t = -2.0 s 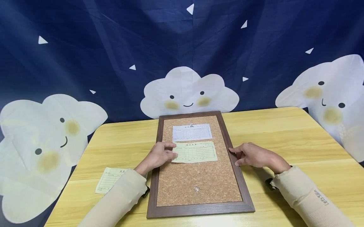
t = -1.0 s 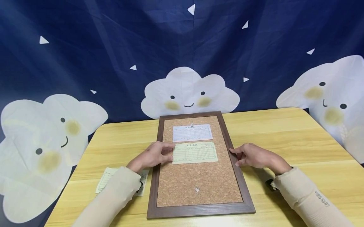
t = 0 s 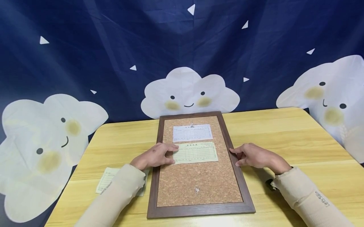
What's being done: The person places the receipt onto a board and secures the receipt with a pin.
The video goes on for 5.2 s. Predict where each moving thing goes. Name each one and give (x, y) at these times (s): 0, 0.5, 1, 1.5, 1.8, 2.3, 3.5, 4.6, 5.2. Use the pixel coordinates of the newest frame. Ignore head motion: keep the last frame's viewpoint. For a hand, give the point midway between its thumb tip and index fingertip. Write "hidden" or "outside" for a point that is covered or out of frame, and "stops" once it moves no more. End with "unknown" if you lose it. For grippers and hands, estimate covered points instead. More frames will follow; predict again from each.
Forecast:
right hand: (232, 158) (233, 157) (241, 157) (252, 153) (256, 153) (251, 150) (245, 147) (244, 145) (241, 146)

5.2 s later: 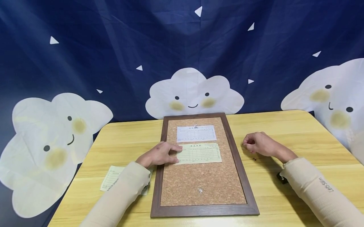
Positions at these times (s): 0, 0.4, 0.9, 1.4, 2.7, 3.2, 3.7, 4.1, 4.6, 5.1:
metal thumbtack: (243, 145) (240, 146) (238, 145) (235, 144) (225, 144) (221, 145) (217, 143) (215, 143) (213, 142) (210, 141)
right hand: (245, 147) (242, 147) (238, 146) (237, 144) (228, 145) (223, 146) (218, 146) (216, 146) (215, 145) (211, 143)

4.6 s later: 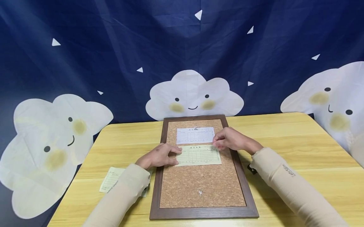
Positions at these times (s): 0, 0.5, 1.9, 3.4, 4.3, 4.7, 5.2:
metal thumbtack: (213, 144) (210, 143) (199, 141) (196, 144) stops
right hand: (214, 147) (211, 144) (200, 141) (197, 146) stops

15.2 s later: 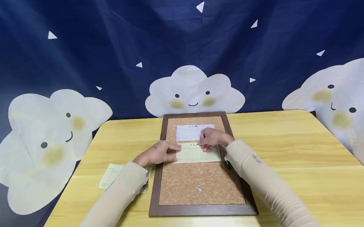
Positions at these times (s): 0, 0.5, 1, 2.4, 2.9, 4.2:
left hand: (179, 155) (177, 155) (174, 156) (158, 159) (152, 161) (124, 164)
right hand: (200, 144) (205, 149) (211, 151) (227, 158) (234, 160) (238, 167)

